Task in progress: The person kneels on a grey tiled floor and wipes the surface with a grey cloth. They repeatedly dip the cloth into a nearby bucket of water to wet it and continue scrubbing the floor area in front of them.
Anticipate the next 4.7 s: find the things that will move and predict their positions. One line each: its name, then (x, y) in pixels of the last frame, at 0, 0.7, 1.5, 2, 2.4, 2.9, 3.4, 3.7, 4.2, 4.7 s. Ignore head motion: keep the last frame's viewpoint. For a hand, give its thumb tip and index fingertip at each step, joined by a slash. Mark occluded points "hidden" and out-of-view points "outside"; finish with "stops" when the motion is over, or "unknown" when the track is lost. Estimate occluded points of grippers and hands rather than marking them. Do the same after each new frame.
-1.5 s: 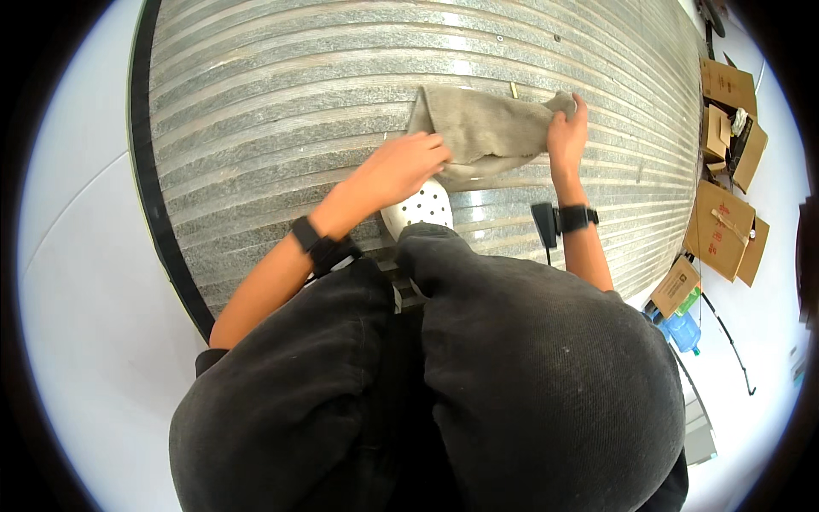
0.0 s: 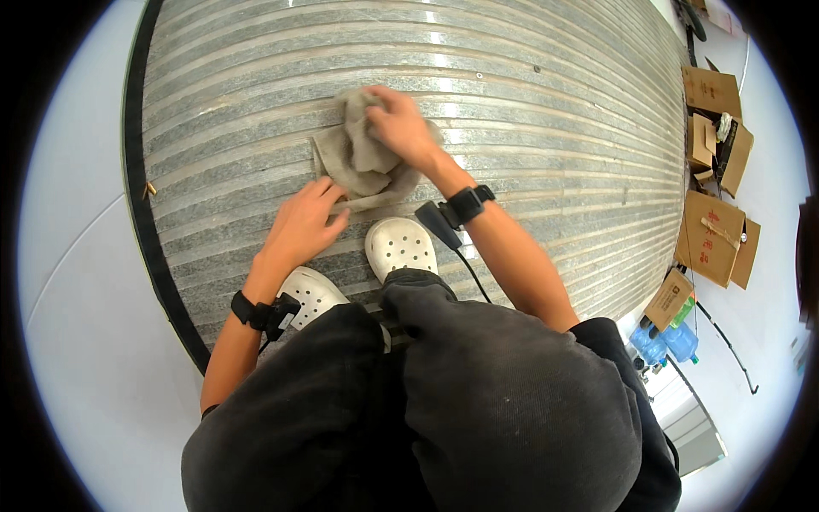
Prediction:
grey cloth: (365, 156) (382, 119) (378, 121) (262, 154) (331, 199) (239, 175) (281, 246) (279, 249) (286, 233) (286, 222)
left hand: (345, 212)/(346, 193) (347, 168)/(363, 145) (352, 163)/(357, 148) (255, 208)/(252, 201) (332, 253)/(345, 235) (218, 213)/(226, 189) (263, 284)/(264, 260) (273, 275)/(256, 251) (282, 236)/(254, 209) (278, 226)/(266, 200)
right hand: (380, 106)/(373, 89) (423, 75)/(430, 67) (432, 81)/(456, 64) (307, 108)/(305, 80) (384, 202)/(361, 146) (282, 163)/(242, 131) (313, 229)/(273, 206) (323, 239)/(294, 215) (323, 244)/(324, 211) (309, 247)/(310, 208)

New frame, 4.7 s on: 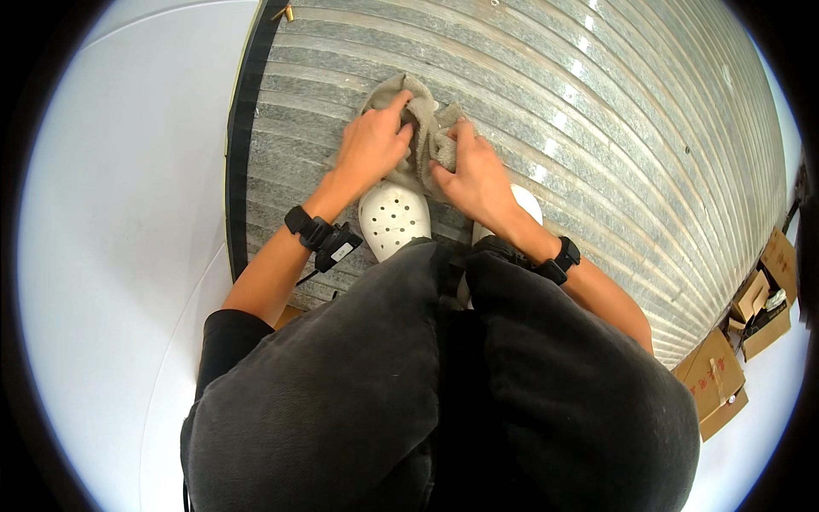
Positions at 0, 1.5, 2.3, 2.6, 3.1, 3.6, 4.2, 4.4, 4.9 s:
grey cloth: (420, 128) hidden (264, 416) (232, 429) (189, 429) (144, 359) (200, 169) (202, 219) (278, 198)

